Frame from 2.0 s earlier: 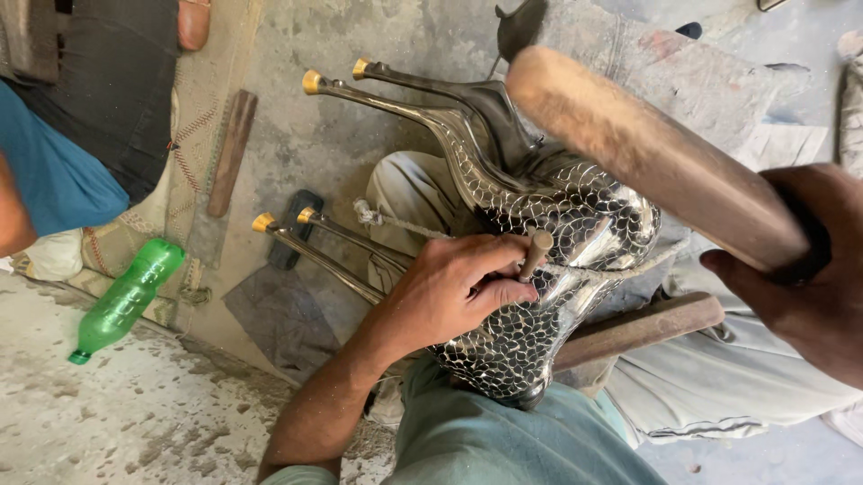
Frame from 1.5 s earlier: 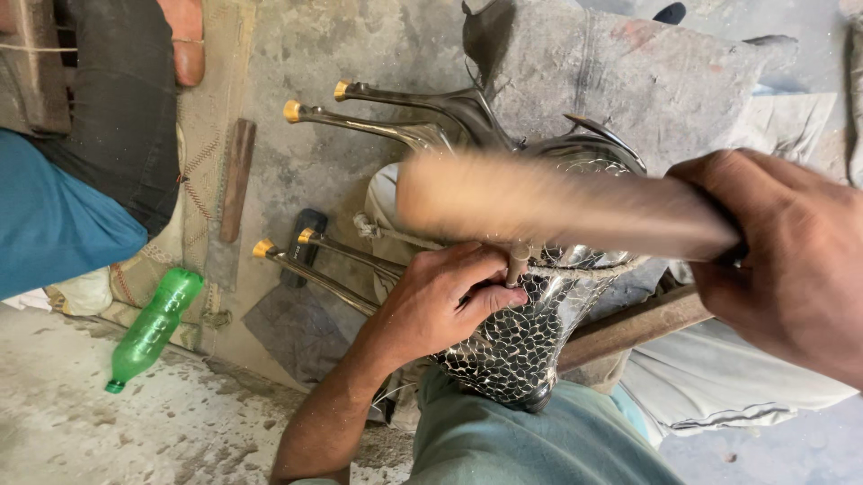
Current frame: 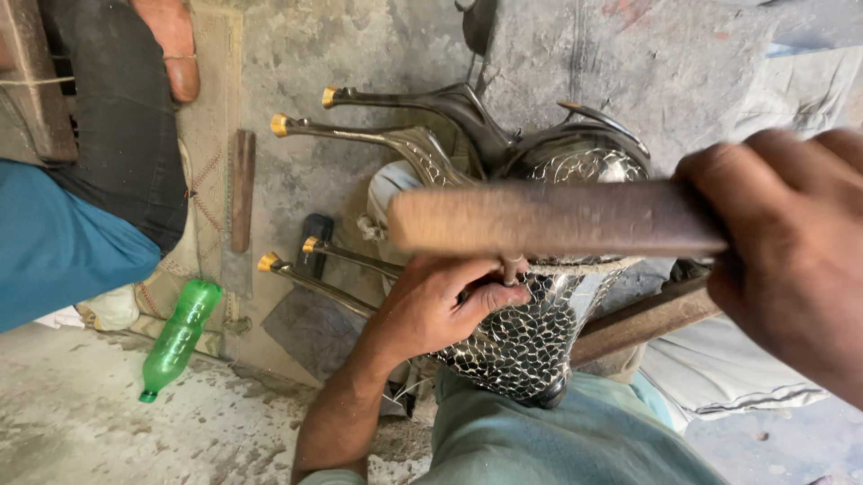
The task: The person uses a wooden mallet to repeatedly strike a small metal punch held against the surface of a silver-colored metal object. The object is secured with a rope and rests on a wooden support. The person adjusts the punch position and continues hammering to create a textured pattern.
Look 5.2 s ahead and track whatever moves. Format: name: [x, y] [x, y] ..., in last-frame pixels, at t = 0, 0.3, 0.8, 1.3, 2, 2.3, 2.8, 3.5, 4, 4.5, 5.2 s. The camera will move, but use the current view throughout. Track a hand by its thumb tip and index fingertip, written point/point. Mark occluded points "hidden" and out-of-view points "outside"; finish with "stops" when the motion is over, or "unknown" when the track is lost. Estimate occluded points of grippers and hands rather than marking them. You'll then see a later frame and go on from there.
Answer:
wooden mallet: [566, 220] [544, 212] [529, 228] [511, 224] [521, 227] [509, 208] [772, 154] [848, 191] [722, 226] [731, 264] [720, 251]
small metal punch: [511, 269] [496, 265] [504, 273] [499, 272] [495, 274] [496, 270] [511, 264] [550, 276] [543, 275] [549, 276] [552, 272]
left hand: [517, 298]/[513, 270] [512, 296]/[504, 271] [517, 297]/[506, 271] [513, 301]/[502, 277] [508, 301]/[498, 273] [509, 301]/[498, 276] [533, 302]/[522, 270] [553, 309]/[551, 270] [547, 310]/[538, 281] [549, 311]/[546, 279] [552, 309]/[556, 268]
right hand: [712, 254]/[684, 168] [651, 261]/[668, 196] [655, 235]/[660, 179] [664, 239]/[660, 192] [653, 241]/[651, 191] [649, 256]/[668, 195] [734, 291]/[796, 248] [788, 281]/[803, 209] [810, 305]/[821, 233] [802, 323]/[832, 255] [840, 300]/[824, 228]

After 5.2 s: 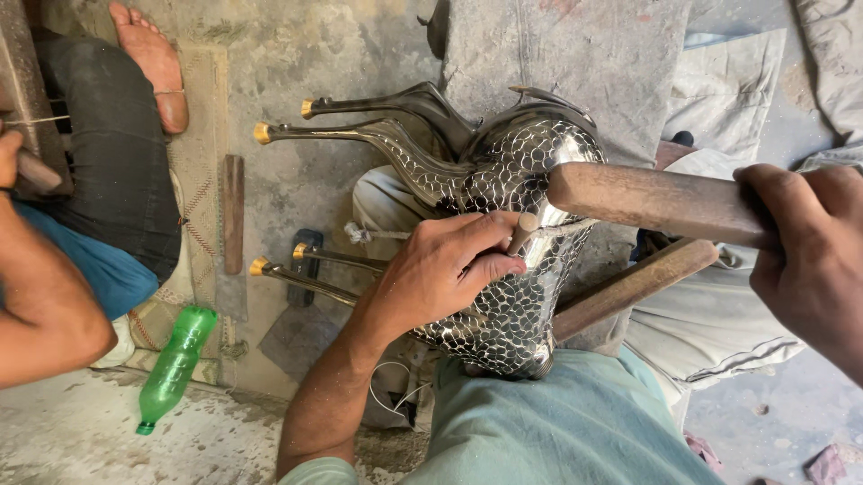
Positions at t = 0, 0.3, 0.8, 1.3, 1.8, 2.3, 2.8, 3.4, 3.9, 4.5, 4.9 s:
wooden mallet: [674, 205] [807, 126] [656, 213] [655, 199] [708, 176] [648, 184] [620, 191] [709, 128] [788, 86] [656, 182] [657, 224]
small metal punch: [522, 234] [532, 238] [519, 247] [516, 234] [517, 232] [506, 219] [503, 229] stops
left hand: [525, 269]/[525, 230] [527, 272]/[536, 231] [520, 268]/[532, 234] [518, 264]/[514, 241] [519, 263]/[512, 237] [510, 255]/[516, 203] [511, 254]/[506, 219] [510, 254]/[512, 212] [509, 255]/[512, 214] [511, 256]/[503, 229] [511, 255]/[511, 218]
right hand: [784, 234]/[757, 168] [746, 224]/[742, 169] [737, 226]/[729, 157] [734, 238]/[734, 168] [736, 237]/[735, 164] [732, 218]/[719, 147] [726, 211]/[710, 139] [711, 221]/[718, 146] [714, 210]/[725, 142] [718, 232]/[719, 174] [738, 253]/[718, 183]

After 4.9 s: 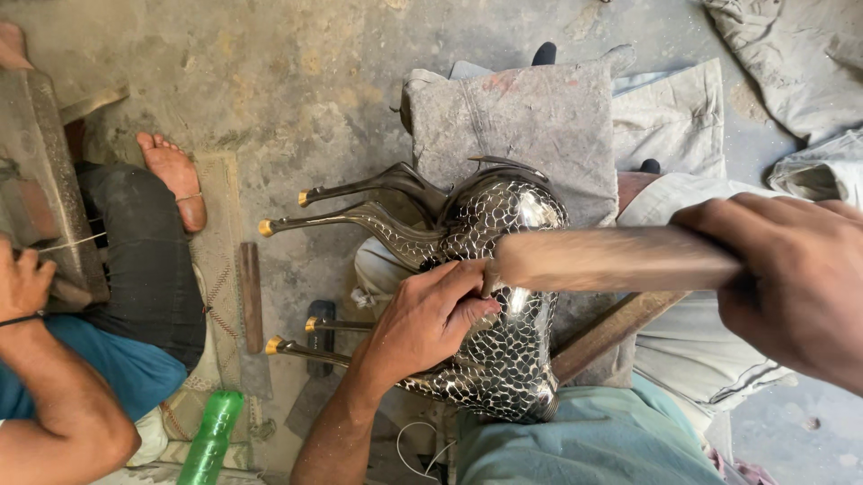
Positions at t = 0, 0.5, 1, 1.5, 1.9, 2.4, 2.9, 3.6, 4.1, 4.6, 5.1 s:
wooden mallet: [626, 259] [585, 450] [539, 460] [537, 439] [549, 459] [675, 324] [662, 257] [674, 240] [661, 253] [723, 228] [627, 307]
small metal punch: [488, 282] [435, 271] [447, 267] [392, 148] [456, 205] [456, 261] [519, 293] [522, 296] [517, 302] [516, 304] [510, 312]
patterned metal animal figurine: [496, 296] [500, 302] [502, 301] [501, 303] [507, 307] [501, 316] stops
white knotted rope: [369, 296] [497, 285] [490, 273] [468, 163] [490, 184] [485, 226] stops
left hand: [497, 306]/[491, 272] [446, 300]/[434, 274] [445, 290]/[435, 268] [402, 173]/[387, 157] [457, 238]/[445, 212] [486, 300]/[464, 273] [523, 325]/[521, 280] [523, 327]/[518, 295] [518, 330]/[514, 299] stops
right hand: [704, 276]/[670, 215] [643, 478]/[588, 414] [605, 482]/[556, 425] [568, 479]/[551, 414] [593, 480]/[551, 420] [679, 391]/[668, 324] [717, 322]/[704, 236] [742, 296]/[730, 229] [714, 311]/[700, 240] [708, 314]/[720, 235] [715, 335]/[720, 261]

